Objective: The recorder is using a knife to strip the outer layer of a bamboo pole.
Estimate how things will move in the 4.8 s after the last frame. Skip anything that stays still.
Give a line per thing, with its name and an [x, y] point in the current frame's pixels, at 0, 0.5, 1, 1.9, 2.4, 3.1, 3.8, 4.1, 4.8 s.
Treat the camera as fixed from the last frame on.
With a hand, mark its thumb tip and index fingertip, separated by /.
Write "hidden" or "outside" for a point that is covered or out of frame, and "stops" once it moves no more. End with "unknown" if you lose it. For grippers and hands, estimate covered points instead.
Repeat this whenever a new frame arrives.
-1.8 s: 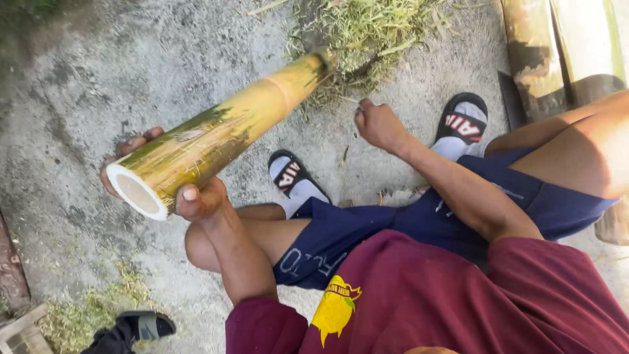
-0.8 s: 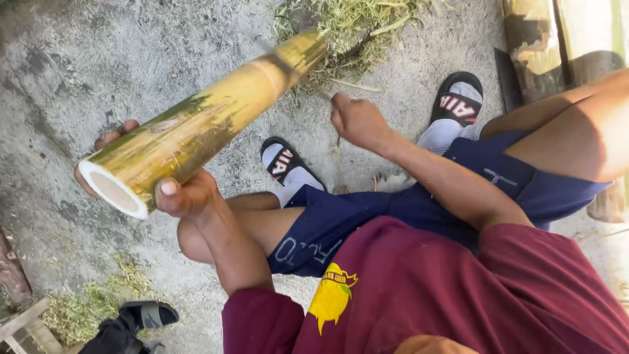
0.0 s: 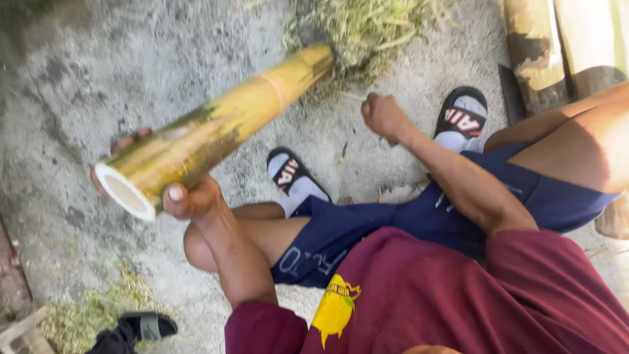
short hollow bamboo pole: [220, 125] [219, 131] [212, 121] [206, 120] [221, 129] [222, 128] [223, 129] [223, 134] [221, 129]
long-bladed knife: [350, 76] [335, 83] [354, 66] [358, 60] [336, 71] [328, 78] [324, 77] [324, 76] [326, 72]
left hand: [171, 185]/[90, 170] [178, 182]/[99, 166] [170, 164]/[95, 144] [160, 165]/[86, 151] [181, 187]/[106, 162] [176, 184]/[100, 160] [186, 183]/[108, 161] [190, 193]/[111, 164] [184, 187]/[108, 161]
right hand: [365, 102]/[372, 107] [353, 114]/[356, 113] [368, 93]/[375, 103] [372, 88]/[377, 94] [356, 95]/[361, 104] [352, 102]/[355, 104] [354, 103]/[360, 105] [347, 101]/[353, 108] [350, 99]/[355, 103]

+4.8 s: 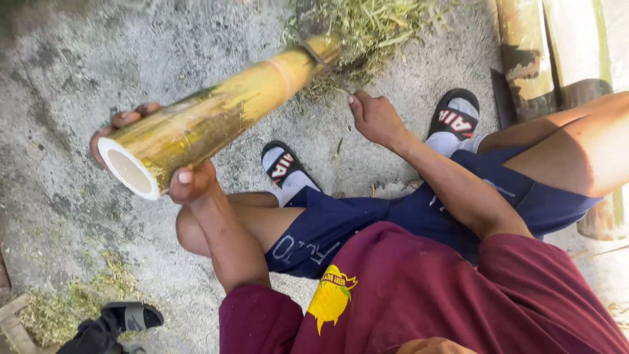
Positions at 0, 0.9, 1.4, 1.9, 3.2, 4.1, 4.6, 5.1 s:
short hollow bamboo pole: [224, 110] [231, 116] [229, 114] [236, 114] [227, 112] [223, 117] [229, 111] [222, 103]
long-bladed knife: [328, 70] [346, 73] [355, 67] [324, 80] [317, 80] [350, 72] [303, 81] [315, 74]
left hand: [182, 167]/[101, 134] [191, 172]/[112, 141] [186, 167]/[108, 137] [202, 175]/[118, 136] [182, 163]/[99, 138] [178, 165]/[91, 142] [179, 163]/[95, 144] [166, 149]/[89, 133]
right hand: [351, 98]/[355, 103] [365, 98]/[368, 103] [368, 89]/[372, 99] [351, 106]/[354, 113] [343, 109]/[348, 114] [364, 92]/[368, 103] [338, 115]/[341, 115] [344, 110]/[348, 114]

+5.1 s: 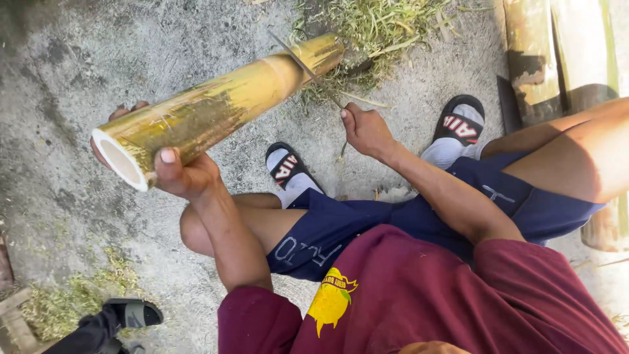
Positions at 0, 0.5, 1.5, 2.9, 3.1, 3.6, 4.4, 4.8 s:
long-bladed knife: [314, 77] [330, 71] [349, 68] [341, 69] [333, 65] [349, 67] [329, 73] [352, 65]
left hand: [168, 150]/[94, 135] [171, 160]/[93, 148] [168, 157]/[96, 139] [169, 161]/[100, 141] [171, 162]/[98, 142] [171, 162]/[97, 143] [177, 152]/[104, 130] [178, 154]/[107, 131]
right hand: [343, 112]/[347, 115] [349, 94]/[351, 105] [365, 88]/[369, 92] [360, 93]/[363, 105] [355, 95]/[361, 101] [363, 92]/[368, 100] [352, 98]/[357, 104] [366, 89]/[371, 104]

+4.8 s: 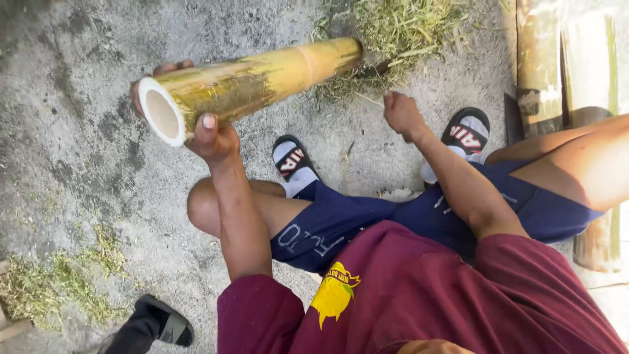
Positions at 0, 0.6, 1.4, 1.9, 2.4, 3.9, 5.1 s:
long-bladed knife: [372, 69] [378, 69] [352, 71] [328, 71] [344, 72] [368, 80] [363, 71]
left hand: [209, 116]/[141, 85] [208, 109]/[127, 75] [200, 103]/[127, 82] [192, 102]/[123, 88] [207, 108]/[126, 95] [211, 117]/[138, 103] [206, 114]/[135, 92]
right hand: [384, 92]/[386, 108] [391, 103]/[391, 104] [369, 102]/[369, 105] [356, 106]/[358, 112] [365, 101]/[368, 106] [381, 98]/[383, 112] [376, 92]/[377, 111]

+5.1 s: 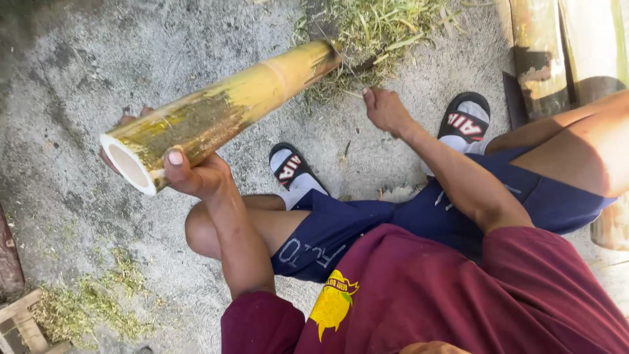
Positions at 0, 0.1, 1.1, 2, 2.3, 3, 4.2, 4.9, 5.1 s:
short hollow bamboo pole: [226, 110] [222, 107] [224, 110] [226, 107] [221, 110] [218, 107] [219, 104] [209, 91] [201, 84]
long-bladed knife: [346, 68] [314, 74] [346, 69] [319, 78] [313, 82] [302, 84] [340, 69] [372, 68] [373, 65]
left hand: [174, 153]/[105, 138] [172, 150]/[95, 144] [174, 156]/[105, 149] [175, 153]/[101, 142] [172, 155]/[105, 141] [171, 144]/[102, 139] [168, 143]/[110, 127] [162, 110]/[109, 95] [139, 108]/[96, 100]
right hand: [361, 89]/[366, 107] [344, 103]/[351, 107] [363, 91]/[366, 104] [347, 101]/[355, 116] [342, 111]/[347, 115] [336, 116]/[339, 116] [354, 99]/[358, 102] [378, 92]/[375, 105] [381, 92]/[378, 103]

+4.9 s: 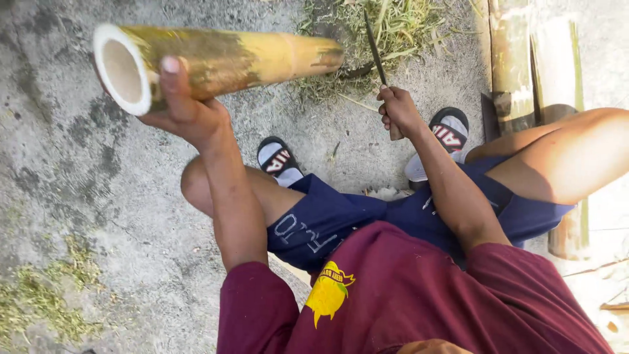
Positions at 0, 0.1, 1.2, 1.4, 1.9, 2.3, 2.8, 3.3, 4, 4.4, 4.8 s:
short hollow bamboo pole: [221, 61] [213, 54] [241, 79] [241, 81] [243, 83] [245, 84] [246, 88] [248, 80] [248, 86] [251, 90] [252, 81]
long-bladed knife: [378, 62] [379, 59] [338, 70] [319, 73] [326, 62] [331, 73] [348, 66] [361, 65] [328, 67] [325, 76] [362, 62]
left hand: [173, 73]/[112, 55] [147, 69]/[96, 60] [208, 128]/[125, 75] [210, 134]/[125, 80] [208, 129]/[130, 82] [210, 128]/[128, 80] [215, 139]/[128, 89] [214, 136]/[132, 86] [209, 132]/[131, 82] [214, 136]/[132, 86] [221, 146]/[136, 92]
right hand: [383, 87]/[378, 100] [386, 87]/[381, 99] [363, 96]/[360, 108] [352, 102]/[354, 113] [353, 91]/[357, 101] [356, 99]/[358, 103] [364, 89]/[368, 99] [374, 86]/[377, 101] [351, 97]/[357, 103] [353, 103]/[357, 106] [375, 84]/[380, 100]

